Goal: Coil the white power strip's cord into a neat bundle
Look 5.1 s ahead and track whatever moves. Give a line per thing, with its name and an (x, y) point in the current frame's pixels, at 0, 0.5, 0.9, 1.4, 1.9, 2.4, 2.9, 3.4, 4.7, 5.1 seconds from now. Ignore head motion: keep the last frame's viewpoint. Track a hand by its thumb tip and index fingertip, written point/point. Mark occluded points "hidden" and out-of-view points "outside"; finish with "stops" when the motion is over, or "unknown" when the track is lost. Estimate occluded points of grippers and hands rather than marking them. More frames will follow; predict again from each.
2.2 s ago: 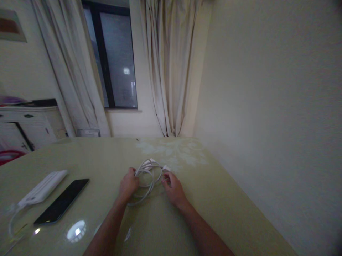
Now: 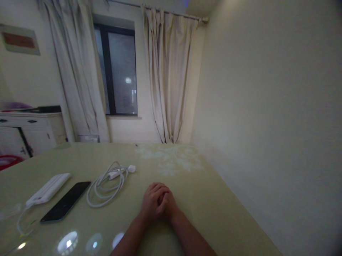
white power strip with cord: (109, 183) (109, 183) (109, 183) (117, 177) (150, 183) (153, 184) (152, 185) (152, 186) (150, 187) (150, 185)
left hand: (166, 196)/(170, 193) (166, 193)/(169, 193) (149, 179)/(149, 170) (112, 183)/(108, 180) (138, 189)/(142, 184) (142, 180)/(143, 177) (147, 179)/(141, 174) (147, 179)/(148, 178) (133, 178)/(134, 175) (131, 174)/(130, 173)
right hand: (153, 201)/(148, 194) (152, 201)/(147, 193) (157, 192)/(154, 184) (158, 189)/(156, 185) (170, 181)/(173, 173) (167, 185)/(170, 179) (165, 180)/(169, 175) (161, 183)/(165, 176) (164, 180)/(166, 176) (165, 178)/(167, 176)

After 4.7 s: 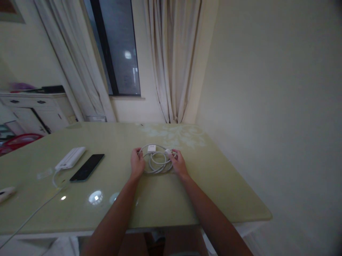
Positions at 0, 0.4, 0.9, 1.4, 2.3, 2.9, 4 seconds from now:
left hand: (141, 151)/(142, 150) (139, 148)/(138, 147) (149, 155)/(150, 151) (147, 152)/(150, 145) (147, 149)/(151, 148) (149, 151)/(149, 145) (142, 155)/(141, 144)
right hand: (170, 154)/(171, 151) (171, 152)/(172, 151) (167, 157)/(171, 158) (178, 148)/(177, 149) (190, 145)/(190, 146) (186, 145)/(186, 146) (190, 145)/(192, 148)

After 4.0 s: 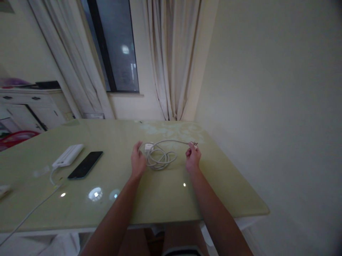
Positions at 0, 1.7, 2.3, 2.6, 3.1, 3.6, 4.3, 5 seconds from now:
white power strip with cord: (159, 156) (162, 153) (163, 163) (162, 167) (167, 164) (163, 158) (155, 153) (158, 151)
left hand: (141, 152)/(140, 141) (154, 142)/(156, 139) (150, 149)/(148, 152) (149, 164)/(149, 155) (153, 161)/(152, 150) (149, 154)/(148, 145) (139, 143)/(135, 142) (146, 149)/(144, 145)
right hand: (189, 142)/(191, 145) (190, 145)/(190, 146) (188, 144)/(190, 149) (190, 143)/(192, 148) (194, 143)/(196, 150) (191, 143)/(193, 149) (179, 145)/(180, 143) (168, 152)/(170, 154)

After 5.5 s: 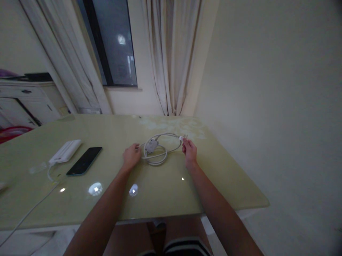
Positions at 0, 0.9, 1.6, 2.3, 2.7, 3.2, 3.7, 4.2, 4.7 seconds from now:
white power strip with cord: (158, 148) (157, 149) (157, 151) (159, 153) (158, 154) (163, 154) (168, 154) (166, 153) (165, 152)
left hand: (140, 148)/(140, 145) (145, 141)/(145, 137) (157, 149)/(157, 145) (151, 150)/(148, 157) (150, 149)/(147, 155) (150, 148)/(148, 153) (155, 154)/(148, 159) (130, 139)/(129, 136) (134, 142)/(130, 135)
right hand: (183, 139)/(183, 144) (172, 145)/(171, 146) (166, 149)/(166, 143) (192, 139)/(191, 138) (166, 152)/(167, 147) (173, 145)/(174, 143) (178, 143)/(181, 144) (181, 142)/(180, 142) (173, 146)/(172, 142)

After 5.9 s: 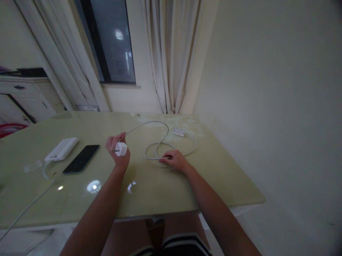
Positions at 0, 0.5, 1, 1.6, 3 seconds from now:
white power strip with cord: (161, 145) (163, 138) (173, 153) (170, 152) (150, 137)
left hand: (126, 137)/(124, 135) (124, 140)/(121, 132) (126, 140)/(126, 135) (144, 140)/(146, 139) (123, 135)/(124, 136)
right hand: (160, 159)/(163, 162) (180, 137)/(176, 142) (196, 135)/(186, 139) (184, 136)/(176, 144) (179, 139)/(180, 141)

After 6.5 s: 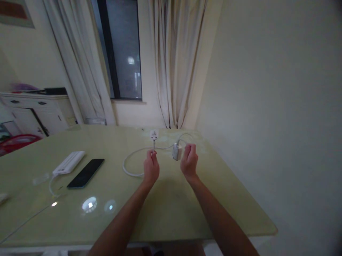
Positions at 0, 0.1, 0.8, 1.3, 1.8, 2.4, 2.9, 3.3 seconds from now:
white power strip with cord: (163, 149) (162, 151) (162, 154) (162, 156) (161, 156) stops
left hand: (153, 153)/(156, 153) (155, 154)/(157, 156) (166, 164)/(166, 171) (165, 163)/(164, 171) (166, 163)/(162, 164) (169, 172)/(163, 171) (170, 171)/(164, 171) (161, 159)/(165, 170)
right hand: (187, 146)/(184, 147) (180, 156)/(177, 157) (167, 162)/(167, 167) (165, 163)/(164, 176) (165, 164)/(166, 177) (168, 162)/(166, 175) stops

